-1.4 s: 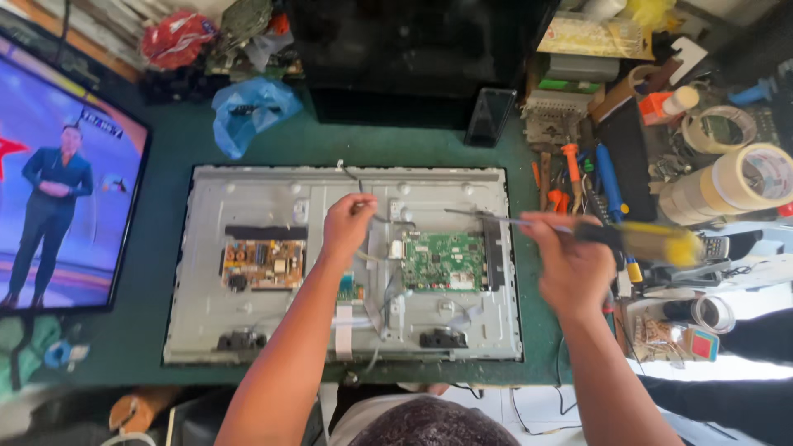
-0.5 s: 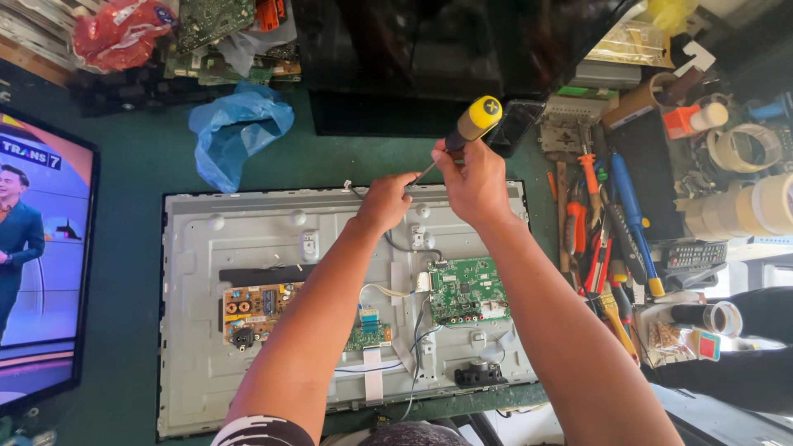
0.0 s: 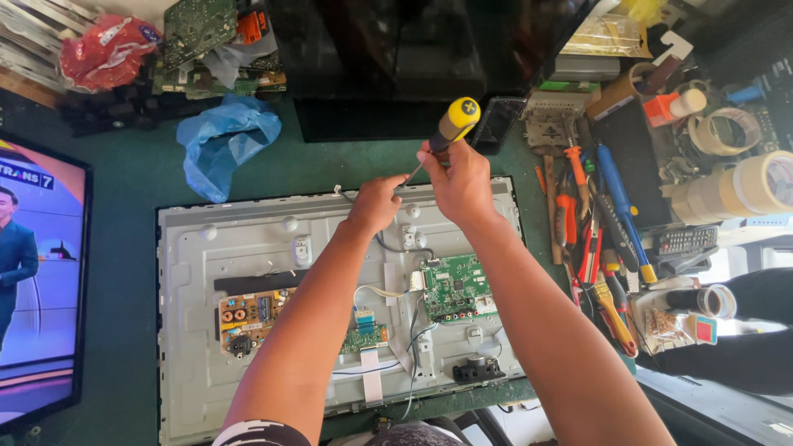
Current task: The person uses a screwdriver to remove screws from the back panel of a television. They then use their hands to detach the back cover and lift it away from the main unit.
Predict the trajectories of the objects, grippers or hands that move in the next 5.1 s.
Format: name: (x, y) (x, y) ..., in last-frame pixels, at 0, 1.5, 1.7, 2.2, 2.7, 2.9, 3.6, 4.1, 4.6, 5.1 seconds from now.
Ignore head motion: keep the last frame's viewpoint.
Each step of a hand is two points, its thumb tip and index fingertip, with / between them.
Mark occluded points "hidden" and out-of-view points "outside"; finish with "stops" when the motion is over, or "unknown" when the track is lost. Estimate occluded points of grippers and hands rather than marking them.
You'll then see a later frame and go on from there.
yellow and black screwdriver: (444, 136) (442, 131) (444, 126) (565, 169) (715, 426) outside outside outside (441, 445) outside
left hand: (405, 204)/(412, 182) (409, 191)/(411, 174) (404, 196)/(407, 188) (401, 176)/(400, 179) (352, 367)/(366, 365) (384, 401)/(392, 383) outside outside outside outside/(149, 445)
right hand: (426, 160)/(432, 157) (416, 161)/(422, 148) (421, 161)/(425, 151) (501, 178)/(512, 169) (660, 399)/(660, 396) (660, 433)/(661, 429) outside outside (400, 442)/(403, 437) outside

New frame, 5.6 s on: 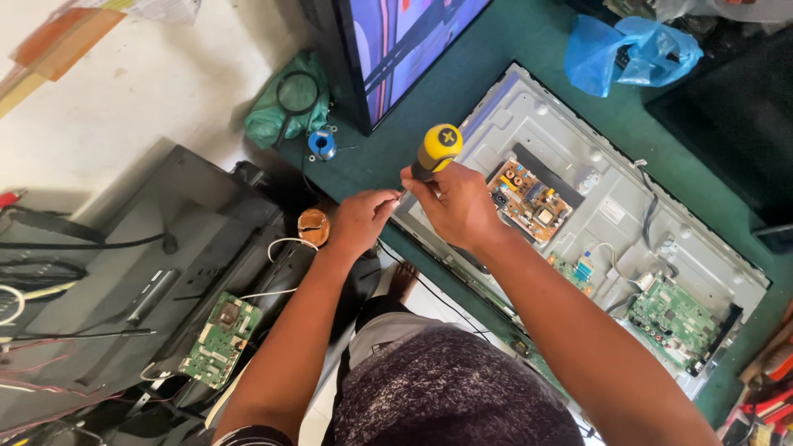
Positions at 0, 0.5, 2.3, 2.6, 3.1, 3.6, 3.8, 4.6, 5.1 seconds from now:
yellow and black screwdriver: (431, 156) (426, 162) (381, 191) (380, 181) (461, 143) (518, 69) (504, 66) (508, 72) (511, 68)
left hand: (399, 209)/(399, 203) (397, 210)/(398, 203) (360, 215)/(355, 225) (373, 211)/(369, 210) (387, 209)/(379, 216) (433, 166)/(442, 144) (435, 171)/(448, 148) (436, 169)/(448, 148) (461, 138)/(469, 132)
right hand: (413, 189)/(410, 184) (418, 191)/(414, 186) (389, 227)/(387, 204) (402, 205)/(393, 189) (455, 170)/(454, 158) (488, 103)/(492, 98) (481, 103)/(485, 99) (485, 107)/(486, 102) (476, 116)/(497, 91)

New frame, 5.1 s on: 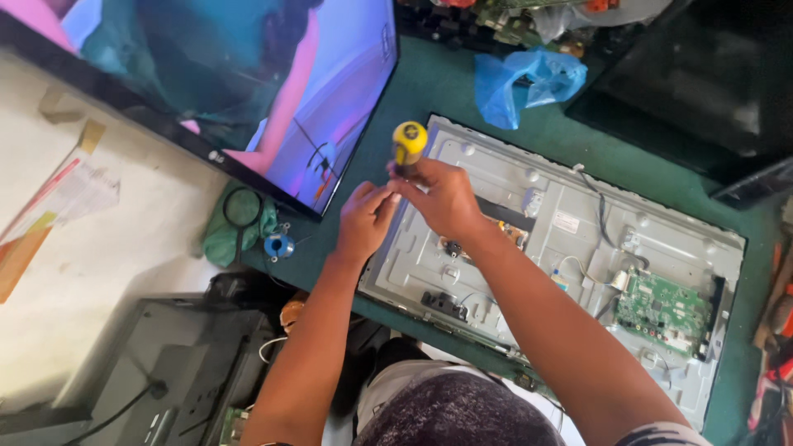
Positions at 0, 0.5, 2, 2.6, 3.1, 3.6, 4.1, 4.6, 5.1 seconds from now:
yellow and black screwdriver: (405, 151) (400, 154) (503, 68) (448, 69) (451, 73) (441, 76) (458, 36) (452, 47) (454, 56)
left hand: (394, 210)/(399, 202) (396, 203)/(395, 190) (385, 171)/(389, 173) (415, 173)/(421, 148) (417, 173)/(423, 149) (427, 138)/(425, 129) (430, 131)/(431, 119) (438, 127)/(435, 121) (440, 126)/(434, 124)
right hand: (389, 201)/(401, 173) (414, 138)/(400, 124) (465, 100)/(471, 89) (433, 100)/(438, 95) (433, 103)/(441, 102) (425, 105)/(436, 107) (465, 20)/(446, 19) (485, 3)/(440, 41) (496, 34)/(428, 52)

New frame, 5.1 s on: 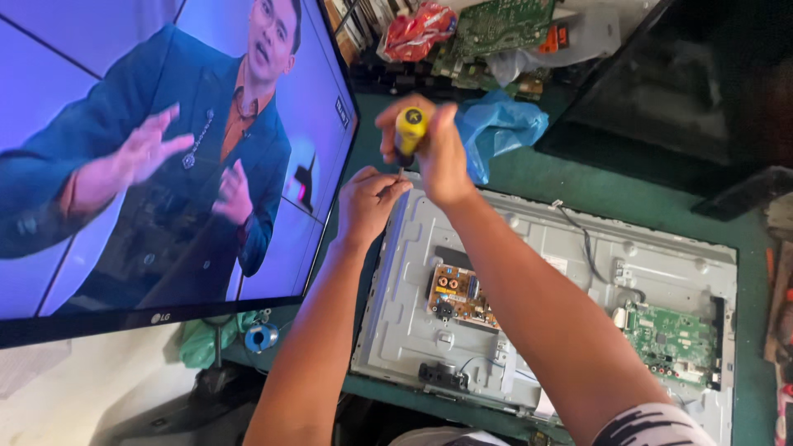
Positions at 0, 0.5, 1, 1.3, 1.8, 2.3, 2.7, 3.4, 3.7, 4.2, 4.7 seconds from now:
yellow and black screwdriver: (409, 138) (402, 134) (503, 100) (553, 106) (621, 35) (454, 98) (448, 98) (453, 94) (446, 95) (458, 80) (452, 78)
blue plastic bag: (499, 130) (499, 130) (499, 130) (481, 90) (512, 112) stops
left hand: (409, 186)/(403, 184) (400, 210)/(398, 197) (385, 194)/(385, 195) (389, 178)/(396, 178) (393, 173)/(396, 173) (417, 193)/(420, 166) (418, 193)/(418, 168) (418, 191)/(421, 168) (427, 161)/(426, 150) (430, 156)/(431, 148) (433, 150)/(430, 139)
right hand: (449, 115)/(381, 132) (393, 172)/(393, 165) (469, 142)/(473, 132) (515, 103)/(514, 99) (544, 76)/(551, 71) (434, 130)/(433, 122) (431, 132)/(430, 125) (434, 132)/(435, 124) (426, 134)/(430, 127) (470, 39)/(435, 50) (475, 40)/(450, 47)

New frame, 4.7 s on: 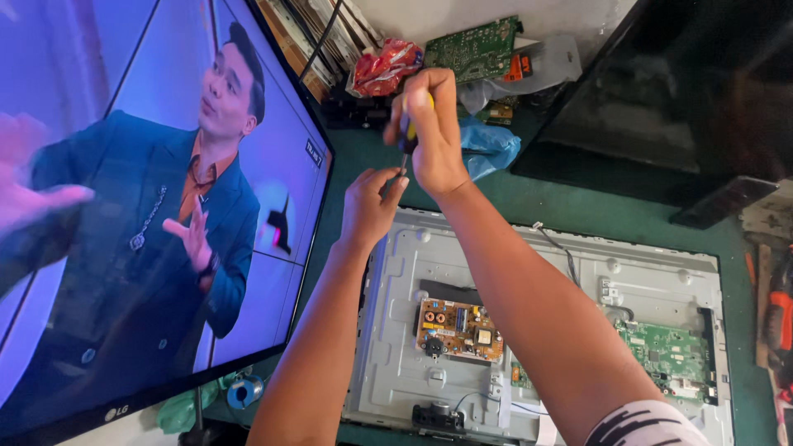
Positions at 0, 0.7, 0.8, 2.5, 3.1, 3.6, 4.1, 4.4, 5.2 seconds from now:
yellow and black screwdriver: (410, 133) (406, 144) (415, 139) hidden hidden outside (710, 211) (663, 195) (678, 186)
left hand: (406, 189)/(402, 178) (396, 215)/(396, 206) (400, 213)/(400, 209) (491, 187)/(491, 183) (480, 178)/(503, 170) (525, 201)/(537, 202) (552, 244)/(565, 223) (548, 251)/(572, 229) (601, 229)/(596, 226)
right hand: (427, 98)/(405, 102) (397, 171)/(400, 163) (398, 176)/(410, 160) unknown

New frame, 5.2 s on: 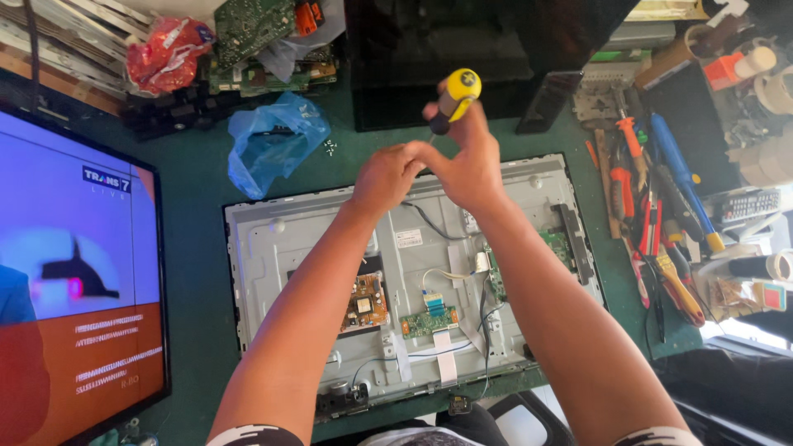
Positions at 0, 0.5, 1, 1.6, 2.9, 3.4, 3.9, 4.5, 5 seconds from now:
yellow and black screwdriver: (449, 109) (439, 103) (448, 97) (438, 117) (628, 294) (612, 294) stops
black cable with white connector: (434, 227) (434, 227) (434, 227) (434, 227) (434, 227) (434, 227) (404, 215) (418, 268) (438, 276)
left hand: (428, 167)/(428, 165) (426, 156)/(435, 138) (431, 161)/(431, 154) (412, 190)/(412, 184) (359, 243)/(356, 234) outside/(380, 432) (339, 397)/(340, 383) (384, 288)/(381, 277) (309, 288)/(301, 280)
right hand: (421, 143)/(451, 106) (458, 77)/(448, 73) (504, 46)/(425, 79) (429, 144)/(433, 140) (634, 323)/(619, 307) (547, 269)/(544, 260) (404, 221)/(399, 216) (406, 291)/(404, 268) (392, 292)/(391, 286)

